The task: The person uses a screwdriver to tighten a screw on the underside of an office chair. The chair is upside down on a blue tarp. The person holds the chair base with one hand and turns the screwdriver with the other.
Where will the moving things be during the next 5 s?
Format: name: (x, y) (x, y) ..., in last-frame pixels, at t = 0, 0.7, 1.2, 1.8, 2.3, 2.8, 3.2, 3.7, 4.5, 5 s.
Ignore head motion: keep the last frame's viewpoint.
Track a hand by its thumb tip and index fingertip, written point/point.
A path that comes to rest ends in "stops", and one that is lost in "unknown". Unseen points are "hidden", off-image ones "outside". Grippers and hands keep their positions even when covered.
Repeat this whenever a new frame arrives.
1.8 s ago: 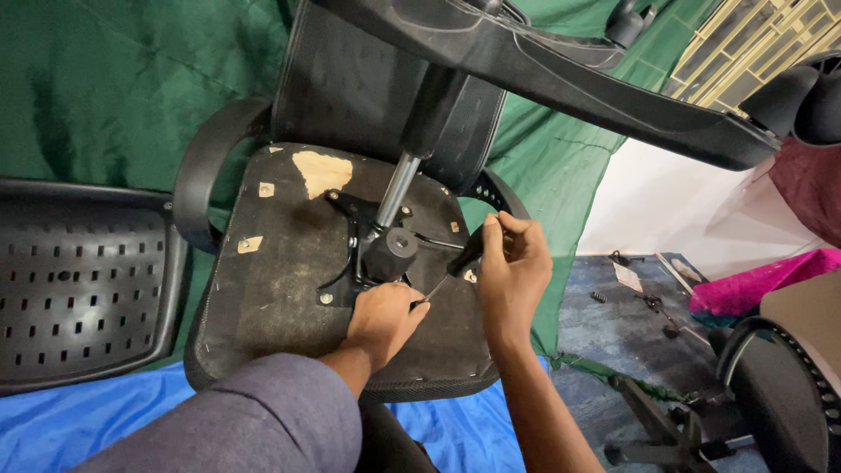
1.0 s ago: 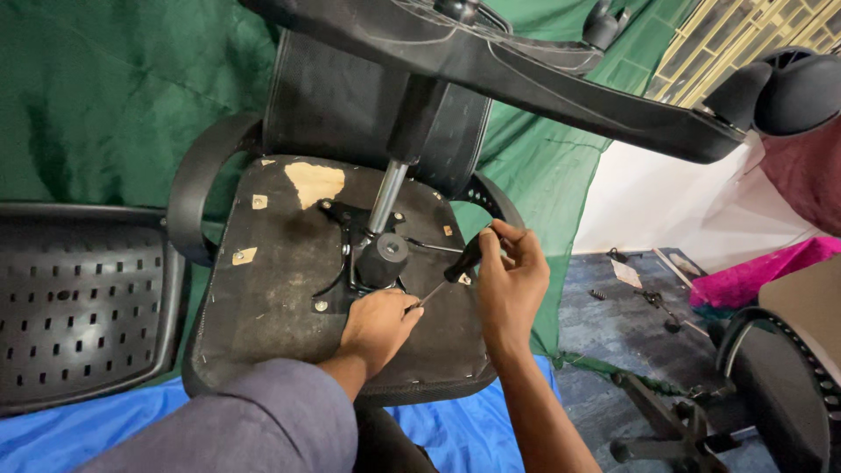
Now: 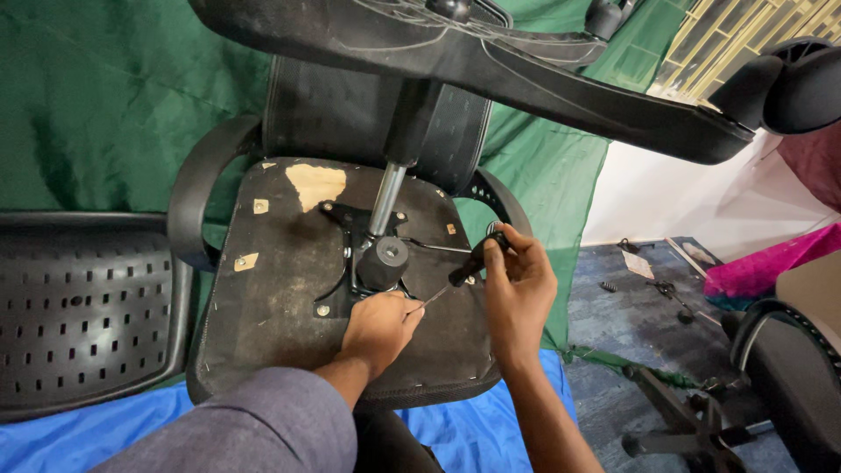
black-handled screwdriver: (464, 272) (448, 270) (448, 269) (441, 265) (441, 268) (450, 270) (447, 265) (443, 266) (456, 262) (457, 263)
right hand: (491, 240)/(498, 229) (466, 237)/(475, 223) (465, 236)/(476, 224) (460, 236)/(459, 218) (451, 240)/(460, 225) (463, 234)/(486, 227) (466, 236)/(479, 218) (462, 230)/(464, 217) (482, 221)/(486, 211) (473, 226)/(489, 226)

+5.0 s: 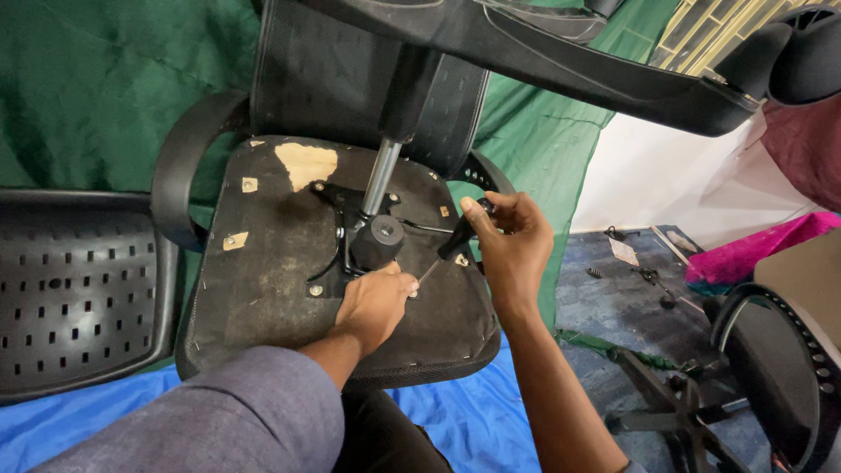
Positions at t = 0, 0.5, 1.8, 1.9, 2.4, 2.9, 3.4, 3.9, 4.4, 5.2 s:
black-handled screwdriver: (452, 243) (440, 242) (442, 247) (435, 249) (441, 243) (436, 242) (435, 245) (432, 237) stops
black office chair: (353, 218) (353, 218) (365, 215) (369, 214) (383, 216) (392, 219) stops
left hand: (409, 286)/(414, 288) (417, 292)/(409, 294) (355, 302)/(324, 253) (361, 304)/(331, 256) (394, 292)/(385, 269) (402, 285)/(396, 280) stops
right hand: (468, 205)/(485, 205) (457, 200)/(463, 193) (472, 205)/(492, 190) (463, 212)/(483, 193) (469, 218)/(479, 195) (458, 220)/(469, 200) (455, 207)/(465, 207) (463, 196)/(462, 186) (444, 197)/(448, 197) (452, 186)/(452, 181)

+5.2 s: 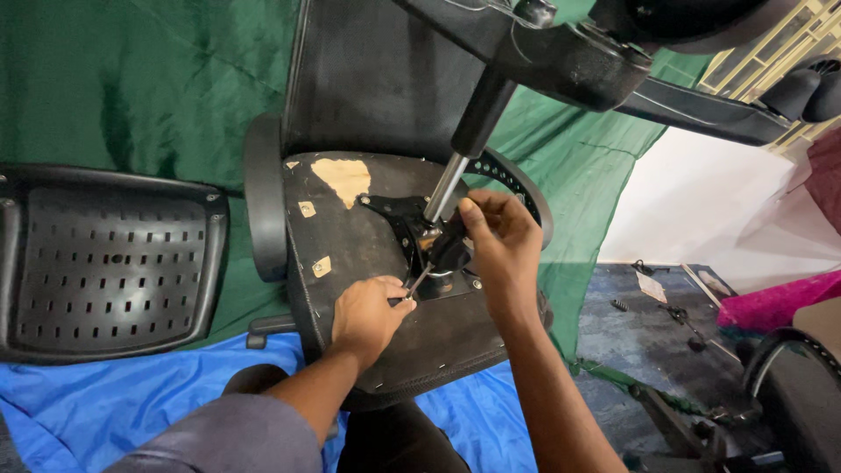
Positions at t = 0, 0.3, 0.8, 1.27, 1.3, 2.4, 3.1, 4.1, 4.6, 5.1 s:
right hand: (469, 204)/(469, 199) (471, 208)/(467, 201) (463, 215)/(468, 205) (456, 207)/(461, 207) (461, 206)/(463, 204) (465, 208)/(469, 201) (460, 213)/(457, 201) stops

